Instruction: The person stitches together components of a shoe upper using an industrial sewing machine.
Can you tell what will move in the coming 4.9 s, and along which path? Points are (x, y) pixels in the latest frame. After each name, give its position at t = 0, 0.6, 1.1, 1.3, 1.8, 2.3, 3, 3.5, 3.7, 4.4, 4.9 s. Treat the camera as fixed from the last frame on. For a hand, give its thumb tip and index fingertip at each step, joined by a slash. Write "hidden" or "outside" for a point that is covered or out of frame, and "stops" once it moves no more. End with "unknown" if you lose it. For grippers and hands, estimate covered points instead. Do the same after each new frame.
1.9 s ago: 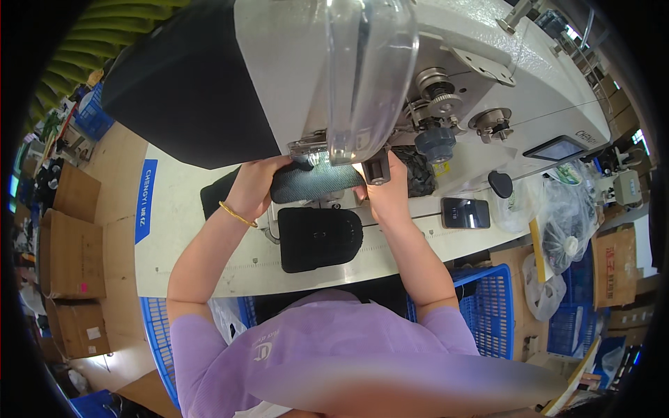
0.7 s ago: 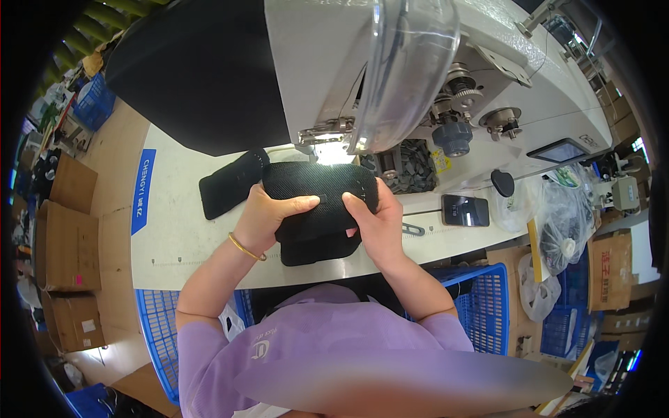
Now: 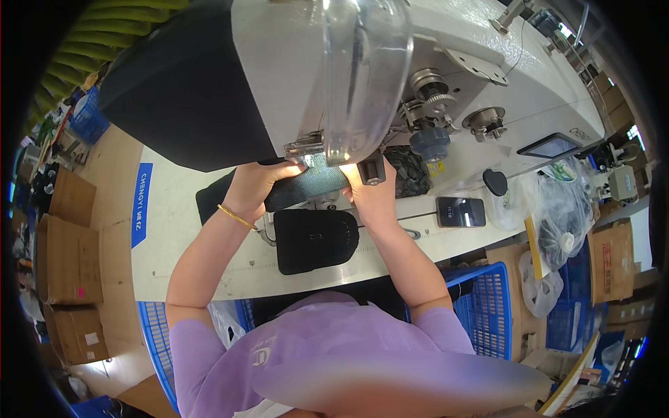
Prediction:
black mesh shoe tongue: (307, 184) (304, 181) (309, 180) (242, 180) (226, 192) stops
black mesh shoe tongue: (316, 238) (316, 238) (316, 238) (316, 238) (315, 236) (310, 239) (317, 218) (311, 189) (311, 183) stops
small gray webbing tab: hidden hidden hidden hidden hidden (311, 239) (311, 223) (309, 184) hidden hidden hidden
left hand: (299, 168)/(298, 150) (288, 161)/(288, 148) (276, 158)/(276, 148) (230, 166)/(229, 161) (304, 233)/(290, 209) (302, 227)/(300, 225) (304, 221)/(304, 212) (301, 182)/(301, 169) (294, 166)/(294, 151) (292, 159)/(295, 150) (292, 164)/(295, 156)
right hand: (340, 157)/(345, 160) (348, 161)/(345, 158) (382, 156)/(385, 159) (370, 165)/(376, 166) (354, 201)/(355, 201) (320, 237)/(320, 237) (344, 207)/(345, 201) (343, 171)/(347, 165) (350, 159)/(350, 151) (349, 156)/(347, 152) (350, 151)/(349, 151)

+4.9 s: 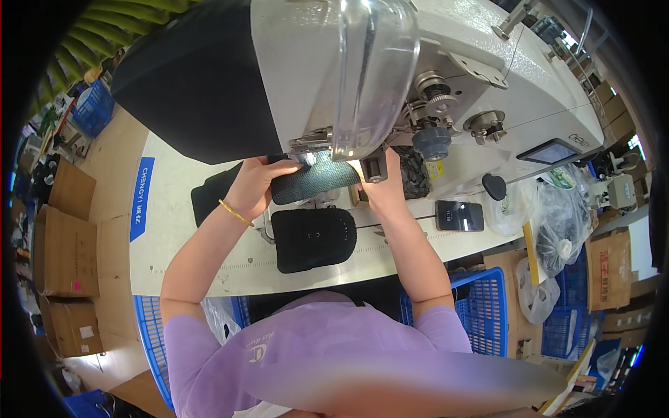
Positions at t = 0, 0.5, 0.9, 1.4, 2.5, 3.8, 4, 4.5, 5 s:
black mesh shoe tongue: (316, 178) (316, 204) (310, 200) (309, 180) (310, 175) (221, 186) stops
black mesh shoe tongue: (314, 237) (314, 237) (314, 237) (314, 237) (314, 237) (305, 234) (309, 233) (313, 217) (310, 180)
small gray webbing tab: hidden hidden hidden hidden hidden (310, 236) (314, 236) (311, 221) hidden
left hand: (294, 162)/(297, 155) (312, 210)/(311, 185) (305, 204)/(301, 185) (300, 164)/(298, 153) (274, 149)/(273, 139) (297, 219)/(288, 203) (309, 237)/(308, 230) (303, 222)/(303, 213) (301, 166)/(300, 153)
right hand: (352, 151)/(351, 151) (343, 195)/(344, 188) (341, 193)/(342, 180) (342, 155)/(348, 153) (384, 170)/(386, 169) (320, 236)/(316, 232) (318, 239)/(316, 232) (343, 214)/(343, 206) (351, 160)/(350, 154)

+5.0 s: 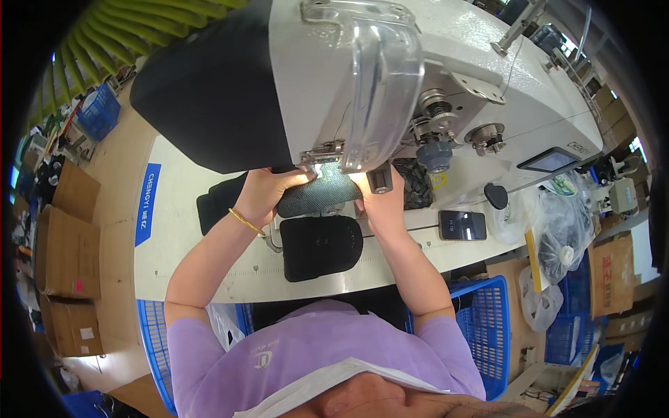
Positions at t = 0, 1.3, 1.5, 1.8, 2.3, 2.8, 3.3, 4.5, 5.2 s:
black mesh shoe tongue: (318, 189) (321, 192) (321, 198) (321, 198) (311, 189) (309, 186) (311, 188) (245, 193) (245, 193)
black mesh shoe tongue: (321, 246) (321, 246) (321, 246) (321, 246) (321, 246) (321, 246) (321, 246) (317, 234) (324, 221)
left hand: (308, 175)/(307, 162) (305, 185)/(306, 171) (312, 193)/(313, 182) (313, 198)/(314, 183) (305, 175)/(306, 161) (304, 170)/(305, 152) (253, 154)/(255, 147) (304, 225)/(302, 224) (310, 232)/(309, 224)
right hand: (356, 170)/(356, 164) (353, 175)/(354, 171) (350, 191)/(352, 183) (346, 192)/(347, 185) (348, 176)/(349, 170) (345, 176)/(347, 170) (392, 162)/(392, 163) (329, 240)/(326, 233) (349, 226)/(352, 212)

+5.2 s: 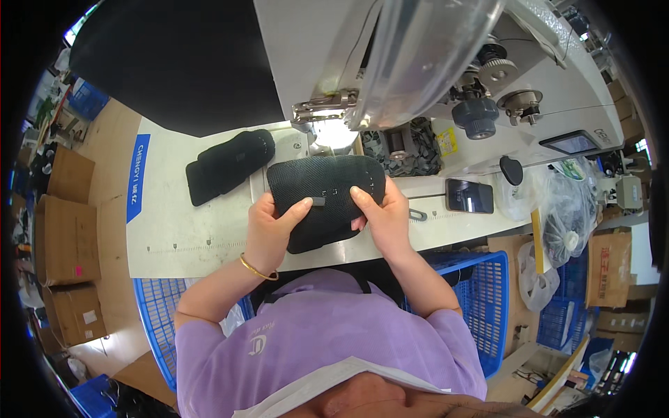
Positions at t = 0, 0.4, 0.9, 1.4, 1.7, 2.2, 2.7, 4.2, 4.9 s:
black mesh shoe tongue: (326, 194) (329, 194) (330, 200) (332, 200) (330, 193) (321, 153) (324, 149) (319, 161) (315, 152)
left hand: (308, 201)/(308, 191) (313, 203)/(312, 192) (308, 207)/(309, 193) (311, 207)/(312, 194) (308, 202)/(309, 189) (304, 139)/(302, 128) (304, 134)/(301, 119) (308, 160)/(306, 144) (302, 141)/(305, 124)
right hand: (352, 194)/(356, 178) (334, 203)/(342, 203) (355, 190)/(354, 181) (358, 187)/(356, 186) (357, 184)/(356, 183) (364, 127)/(363, 119) (362, 121)/(361, 114) (354, 154)/(354, 148) (356, 129)/(354, 132)

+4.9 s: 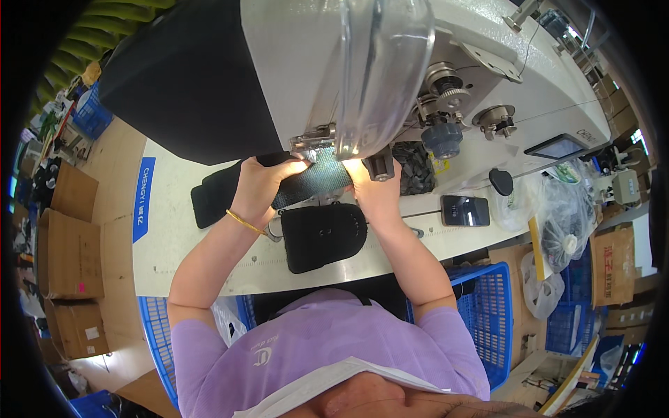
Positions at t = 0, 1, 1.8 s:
black mesh shoe tongue: (310, 178) (261, 175) (255, 179)
left hand: (299, 167)/(302, 152) (248, 159)/(250, 153) (311, 232)/(297, 203)
right hand: (349, 154)/(347, 157) (393, 180)/(398, 176) (369, 187)/(368, 185)

